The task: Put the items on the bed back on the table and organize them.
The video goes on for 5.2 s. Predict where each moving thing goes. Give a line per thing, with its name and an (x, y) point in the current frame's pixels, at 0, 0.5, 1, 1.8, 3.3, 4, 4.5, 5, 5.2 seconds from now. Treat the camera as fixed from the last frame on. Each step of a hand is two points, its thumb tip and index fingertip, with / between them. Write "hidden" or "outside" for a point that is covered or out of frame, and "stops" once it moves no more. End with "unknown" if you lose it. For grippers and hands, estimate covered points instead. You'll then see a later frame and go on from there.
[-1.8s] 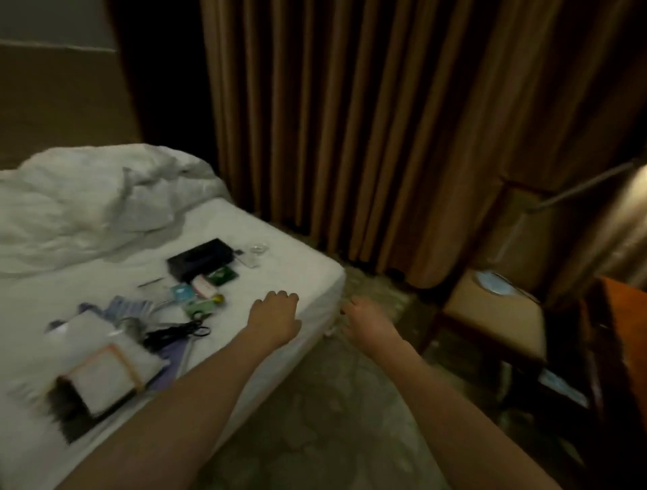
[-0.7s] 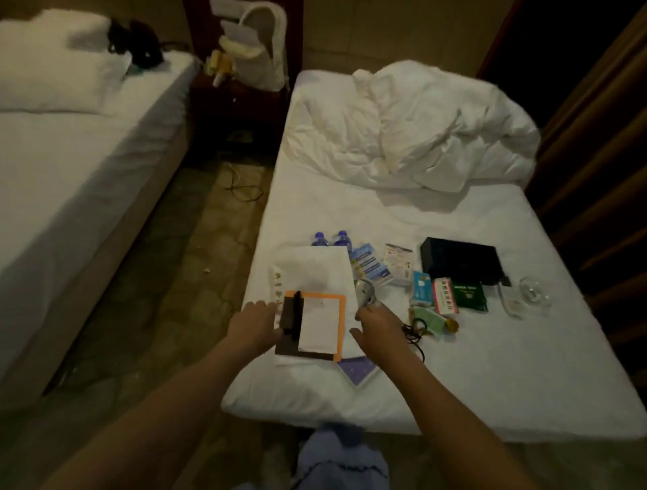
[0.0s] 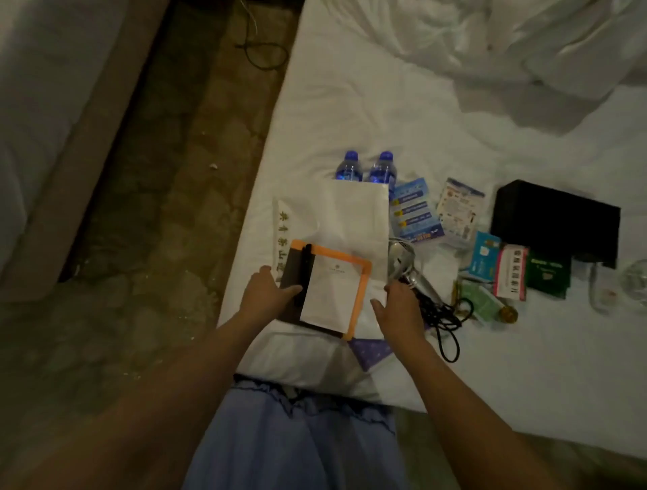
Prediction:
notepad with orange board and pens: (326, 290) (327, 292) (326, 295) (436, 253) hidden hidden hidden outside outside
white paper bag: (334, 232) (334, 232) (333, 239) (524, 366) hidden hidden hidden outside outside
left hand: (303, 286)/(270, 269) (319, 280)/(281, 274) (316, 278)/(292, 272) (444, 215)/(419, 214) unknown
right hand: (373, 297)/(383, 291) (368, 292)/(384, 289) (372, 289)/(391, 282) (583, 387)/(616, 379) unknown

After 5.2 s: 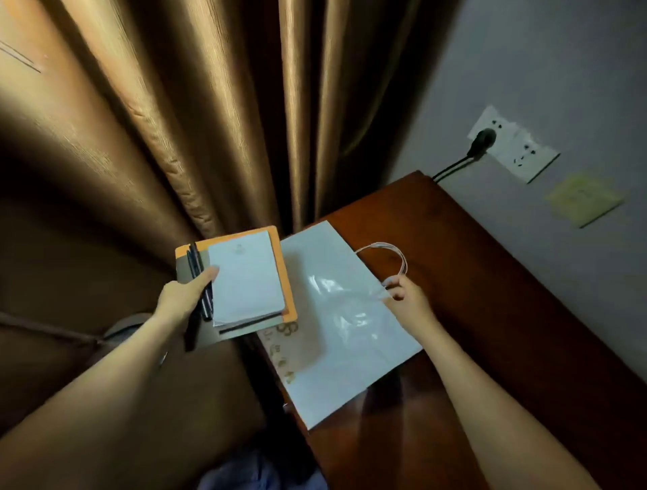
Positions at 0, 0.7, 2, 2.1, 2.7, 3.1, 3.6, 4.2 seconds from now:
notepad with orange board and pens: (237, 286) (305, 291) (350, 286) (349, 287) (343, 292) stops
white paper bag: (332, 318) (362, 301) (355, 306) stops
left hand: (218, 264)/(204, 285) (295, 267)/(285, 275) (344, 262)/(336, 241) (342, 266)/(333, 242) (381, 322)/(399, 294) outside unknown
right hand: (382, 297)/(380, 288) (419, 284)/(411, 272) (375, 296)/(371, 302) (375, 293)/(377, 304) (474, 401)/(477, 380) outside unknown

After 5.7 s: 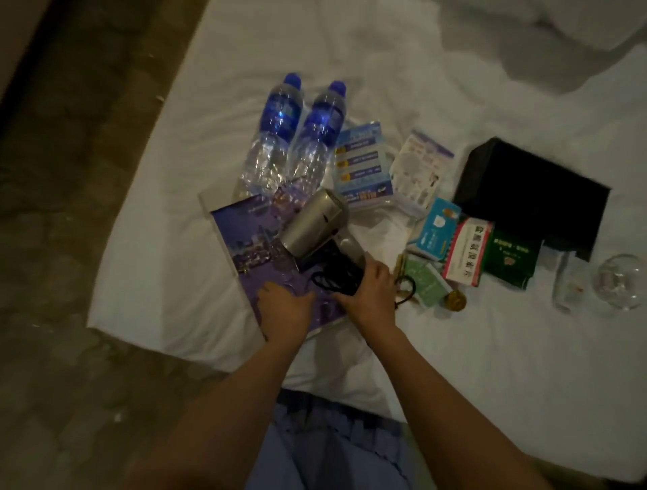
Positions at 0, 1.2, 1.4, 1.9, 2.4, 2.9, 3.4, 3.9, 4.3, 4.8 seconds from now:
silver hair dryer: (326, 234) (505, 221) outside hidden hidden outside outside outside outside outside
clear plastic comb: hidden (409, 200) outside hidden hidden hidden hidden outside outside outside
left hand: (313, 288)/(274, 288) (388, 257)/(385, 261) outside unknown
right hand: (329, 291)/(366, 254) (496, 340)/(539, 320) outside unknown

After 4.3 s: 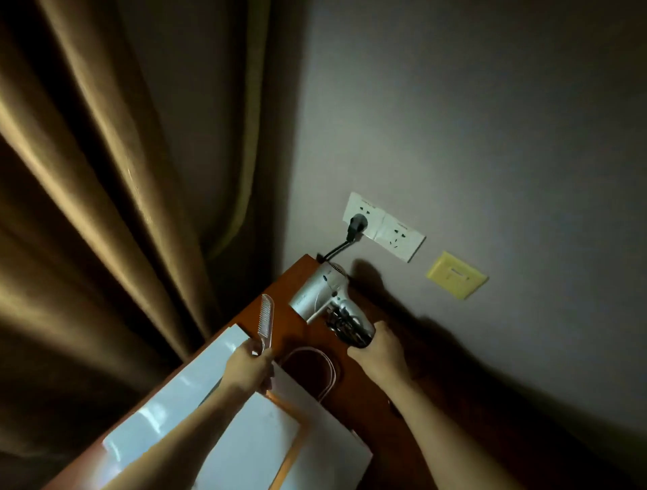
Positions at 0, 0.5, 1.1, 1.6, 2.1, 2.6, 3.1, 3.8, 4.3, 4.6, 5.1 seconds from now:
silver hair dryer: (330, 298) (305, 284) (312, 286) (312, 286) (312, 286) (312, 286) (312, 286) (312, 286) hidden hidden hidden
clear plastic comb: (266, 321) (270, 313) (297, 331) (306, 333) (308, 332) (307, 334) (300, 333) hidden hidden hidden hidden
left hand: (270, 347)/(266, 348) (275, 337)/(277, 338) (308, 351)/(320, 356) (318, 348)/(325, 354) (293, 348)/(301, 350) (286, 352)/(296, 352) (284, 352)/(291, 353) outside unknown
right hand: (350, 349)/(365, 338) (328, 316)/(340, 303) (328, 345)/(333, 341) (327, 358)/(334, 338) (325, 351)/(331, 339) (325, 354)/(332, 338) (335, 366)/(339, 357) outside unknown

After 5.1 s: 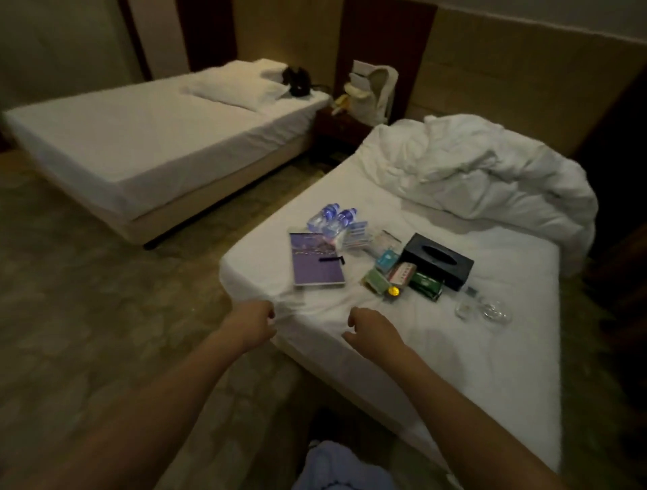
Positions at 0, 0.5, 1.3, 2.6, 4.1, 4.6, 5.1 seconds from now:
purple desk calendar: (315, 259) (315, 259) (312, 256) (322, 225) hidden hidden hidden
black razor: (333, 260) (333, 260) (325, 258) (370, 226) hidden hidden hidden
left hand: (274, 324)/(272, 314) (302, 249)/(293, 247) (298, 248)/(287, 256) (309, 212)/(310, 213) unknown
right hand: (343, 329)/(350, 322) (350, 254)/(355, 256) (329, 258)/(330, 256) (371, 232)/(370, 233) unknown

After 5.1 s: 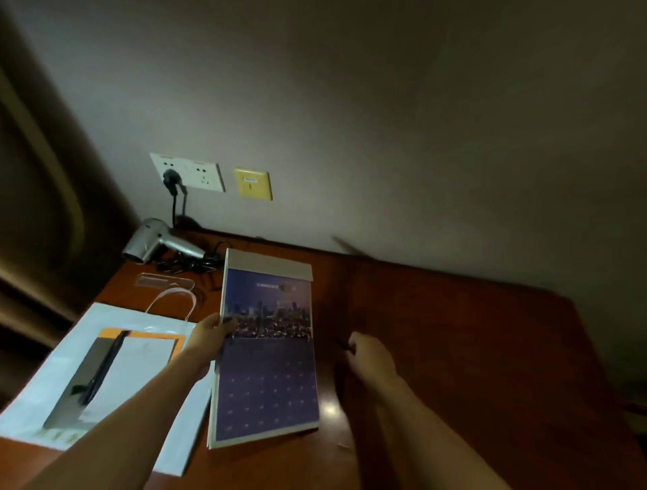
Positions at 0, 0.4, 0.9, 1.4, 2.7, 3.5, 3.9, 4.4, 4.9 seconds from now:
purple desk calendar: (266, 346) (276, 327) (276, 327) (275, 324) (276, 267) (328, 246) (330, 241) (324, 242) (324, 242)
black razor: (345, 347) (334, 331) (328, 327) (344, 336) (344, 336) (344, 336) (344, 336) (353, 333) (364, 293)
left hand: (235, 317)/(238, 320) (248, 305)/(250, 309) (238, 314)/(240, 323) (233, 343)/(235, 339) (241, 301)/(236, 288) (284, 288)/(283, 279) (285, 286)/(285, 278) (304, 314)/(298, 301) (316, 311)/(316, 305)
right hand: (344, 347)/(346, 347) (339, 335)/(340, 334) (324, 335)/(326, 341) (308, 360)/(312, 350) (303, 312)/(304, 308) (351, 298)/(352, 288) (352, 297)/(354, 290) (356, 333)/(364, 339) (366, 295)/(369, 300)

